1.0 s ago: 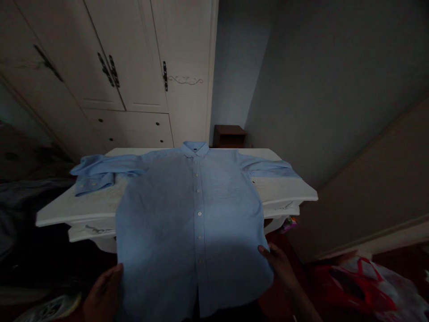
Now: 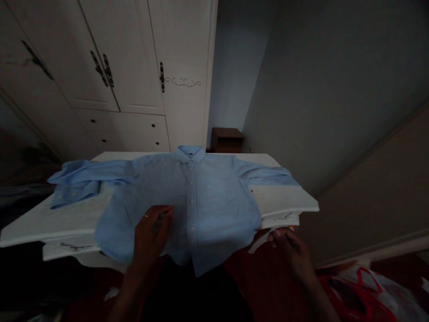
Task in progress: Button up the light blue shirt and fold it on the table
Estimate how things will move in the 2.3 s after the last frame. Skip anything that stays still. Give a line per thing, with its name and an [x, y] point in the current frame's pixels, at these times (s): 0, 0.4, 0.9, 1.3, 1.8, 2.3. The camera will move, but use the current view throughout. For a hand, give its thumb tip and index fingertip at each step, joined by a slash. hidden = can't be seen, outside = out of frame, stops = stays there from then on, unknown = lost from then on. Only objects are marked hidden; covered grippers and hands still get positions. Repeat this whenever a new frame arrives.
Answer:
left hand: [171, 212]/[173, 209] [212, 190]/[210, 178] [219, 190]/[217, 179] stops
right hand: [277, 231]/[272, 239] [271, 206]/[265, 209] [284, 174]/[278, 167] [286, 172]/[281, 172] [267, 162]/[262, 159] [261, 176]/[256, 163]

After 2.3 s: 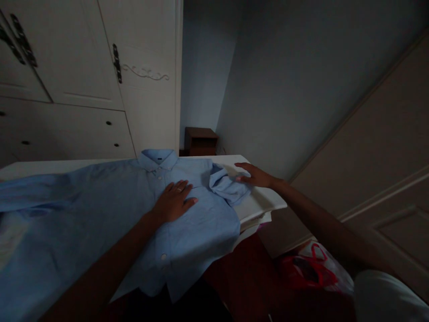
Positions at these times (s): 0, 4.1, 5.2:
left hand: [196, 200]/[193, 187] [225, 179]/[216, 172] [232, 188]/[230, 174]

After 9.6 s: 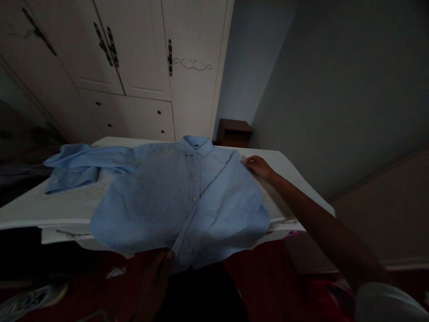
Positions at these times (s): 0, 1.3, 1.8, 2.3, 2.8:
left hand: [175, 253]/[176, 254] [163, 258]/[166, 256] unknown
right hand: [244, 164]/[244, 164] [252, 196]/[246, 180] [257, 182]/[254, 182] [258, 187]/[252, 184] [261, 190]/[255, 190]

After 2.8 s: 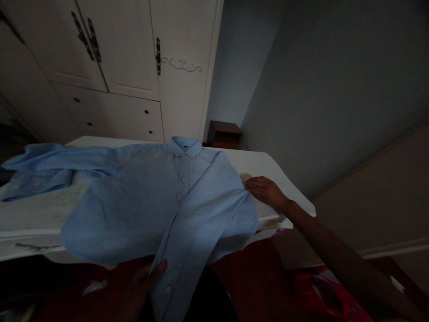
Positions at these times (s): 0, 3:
left hand: [166, 262]/[168, 264] [224, 153]/[223, 149]
right hand: [249, 191]/[244, 191] [247, 182]/[245, 186]

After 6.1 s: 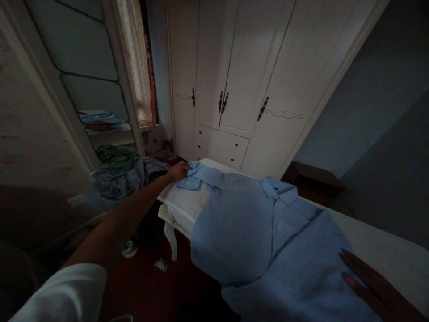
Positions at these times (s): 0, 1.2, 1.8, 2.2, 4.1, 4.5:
light blue button-up shirt: [267, 243] [272, 252] [264, 254] [267, 248] [286, 260] [286, 264]
left hand: [188, 172]/[191, 172] [237, 201]/[240, 197] [217, 197]/[221, 185] [219, 196]/[222, 189] outside outside
right hand: [351, 282]/[340, 255] [309, 229]/[304, 218] [237, 178]/[239, 174] [295, 169]/[299, 166] outside outside

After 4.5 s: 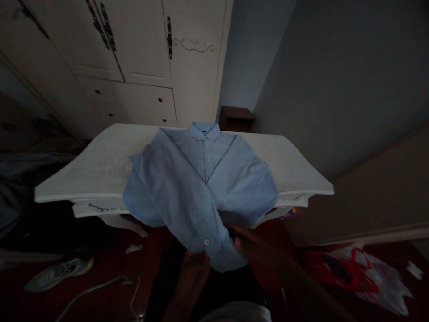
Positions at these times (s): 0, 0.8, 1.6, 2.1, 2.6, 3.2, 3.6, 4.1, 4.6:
left hand: [209, 252]/[210, 237] [191, 212]/[189, 208] [196, 212]/[189, 205] [195, 213]/[192, 208] [190, 217]/[189, 214] [173, 225]/[175, 223] [135, 223]/[135, 222] [133, 169]/[125, 156] [125, 166]/[137, 157]
right hand: [233, 242]/[220, 228] [227, 237]/[228, 239] [196, 190]/[191, 184] [201, 179]/[198, 184] [211, 187]/[206, 198] [195, 221]/[195, 220] [187, 219]/[179, 219] [169, 140]/[168, 139] [160, 134]/[163, 134]

